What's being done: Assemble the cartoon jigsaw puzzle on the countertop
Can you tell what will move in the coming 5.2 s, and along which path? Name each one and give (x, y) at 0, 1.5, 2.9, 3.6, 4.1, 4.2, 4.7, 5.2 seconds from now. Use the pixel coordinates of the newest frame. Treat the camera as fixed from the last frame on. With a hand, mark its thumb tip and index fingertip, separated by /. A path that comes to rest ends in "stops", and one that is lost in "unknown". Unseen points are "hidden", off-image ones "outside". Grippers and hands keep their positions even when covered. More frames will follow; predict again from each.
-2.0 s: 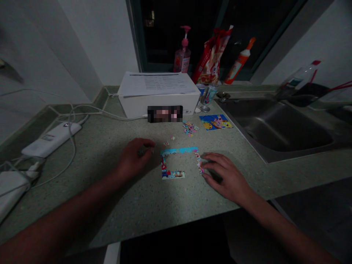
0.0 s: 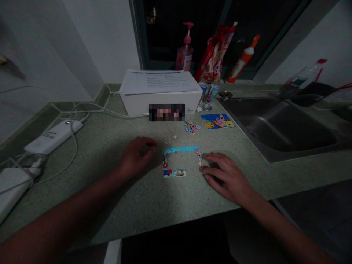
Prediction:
left hand: (153, 148)/(155, 147) (153, 148)/(155, 147) (151, 146)/(153, 145) (148, 143)/(150, 142) (148, 143)/(150, 142) (148, 143)/(150, 143) (148, 144)/(151, 143) (141, 144)/(146, 140)
right hand: (208, 175)/(201, 172) (208, 172)/(203, 169) (214, 148)/(209, 144) (184, 136)/(174, 134) (186, 139)/(173, 138) (186, 138)/(173, 137) (184, 139)/(174, 136) (183, 140)/(176, 135)

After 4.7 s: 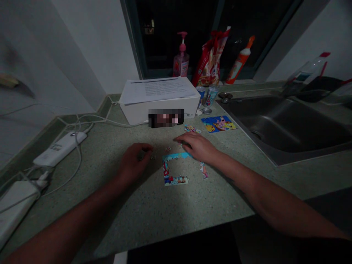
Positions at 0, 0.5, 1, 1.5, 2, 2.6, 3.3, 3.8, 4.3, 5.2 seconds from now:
white and pink corner puzzle piece: hidden hidden (143, 158) (143, 158) (142, 158) (141, 158) (165, 164) (168, 163) (172, 162) (202, 177)
left hand: (149, 152)/(151, 151) (142, 152)/(147, 147) (138, 154)/(142, 153) (140, 160)/(145, 157) (140, 160)/(141, 157) (139, 160)/(138, 158) (161, 164)/(162, 165) (163, 166)/(165, 164) (167, 169)/(171, 168) (196, 179)/(199, 180)
right hand: (184, 144)/(174, 142) (183, 145)/(176, 141) (184, 146)/(177, 141) (184, 145)/(178, 141) (184, 145)/(178, 140) (186, 144)/(179, 140) (170, 167)/(168, 167) (172, 165)/(172, 167) (175, 163)/(175, 165) (214, 178)/(207, 174)

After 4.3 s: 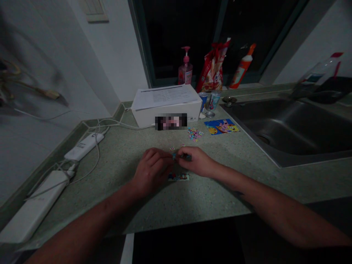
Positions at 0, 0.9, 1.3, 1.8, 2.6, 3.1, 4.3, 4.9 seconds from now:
white and pink corner puzzle piece: (175, 159) (203, 175) stops
left hand: (170, 165)/(174, 164) (197, 177)/(200, 177) (199, 176)/(201, 176) (201, 176)/(203, 177) (200, 177)/(203, 177) (182, 157)/(185, 156) (157, 155)/(162, 158) (156, 158)/(158, 156)
right hand: (178, 160)/(178, 162) (215, 176)/(207, 172) (215, 177)/(207, 173) (215, 177)/(208, 174) (215, 180)/(206, 177) (218, 175)/(209, 167) (196, 140)/(189, 137) (196, 140)/(190, 137)

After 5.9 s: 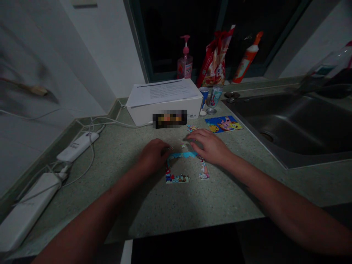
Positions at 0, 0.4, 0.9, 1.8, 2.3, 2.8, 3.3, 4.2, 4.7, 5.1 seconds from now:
multicolored edge puzzle piece: (171, 147) (170, 148) (169, 146) (170, 147) (182, 153) (187, 152) (188, 153) (194, 166) (195, 171) (198, 177)
left hand: (169, 151)/(171, 150) (167, 147)/(173, 151) (169, 149)/(170, 147) (169, 147)/(170, 147) (178, 152)/(178, 152) (183, 157)/(184, 151) (183, 157)/(187, 153) (191, 167)/(193, 162) (193, 172)/(195, 167) (196, 178)/(199, 176)
right hand: (191, 143)/(185, 141) (192, 143)/(186, 141) (192, 143)/(186, 141) (192, 143)/(187, 141) (184, 153)/(182, 155) (185, 151)/(187, 154) (188, 153)/(190, 155) (216, 150)/(212, 151) (215, 173)/(209, 172) (212, 180)/(204, 178)

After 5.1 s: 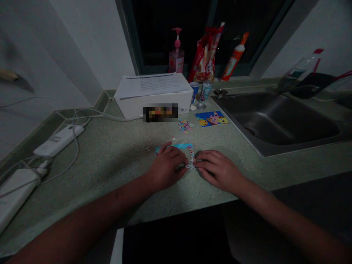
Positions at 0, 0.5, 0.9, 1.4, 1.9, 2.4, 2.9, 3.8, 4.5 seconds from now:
left hand: (186, 167)/(188, 166) (186, 168)/(188, 170) (184, 168)/(190, 169) (185, 168)/(188, 169) (185, 169)/(187, 171) (185, 171)/(188, 172) (184, 171)/(189, 173) (183, 171)/(189, 172) (149, 146)/(151, 144)
right hand: (200, 169)/(193, 168) (199, 172)/(191, 170) (199, 171)/(192, 169) (199, 172)/(192, 168) (198, 171)/(190, 167) (198, 172)/(190, 167) (198, 172)/(190, 167) (199, 172)/(190, 167) (200, 170)/(191, 160)

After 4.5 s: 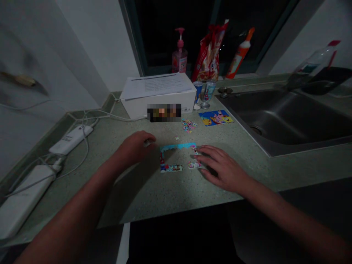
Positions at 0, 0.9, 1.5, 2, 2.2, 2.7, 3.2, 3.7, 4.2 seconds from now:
multicolored edge puzzle piece: hidden (152, 148) (164, 154) (172, 159) (172, 160) (182, 165) (183, 168) stops
left hand: (153, 145)/(154, 143) (150, 149)/(150, 147) (165, 151)/(164, 151) (173, 158)/(171, 158) (173, 160)/(172, 159) (167, 150)/(168, 151) stops
right hand: (203, 169)/(194, 159) (202, 168)/(194, 159) (199, 166)/(192, 160) (179, 164)/(174, 159) (178, 167)/(175, 160) (188, 167)/(183, 162) (189, 169)/(184, 165) (189, 170)/(184, 165) (187, 170)/(180, 167)

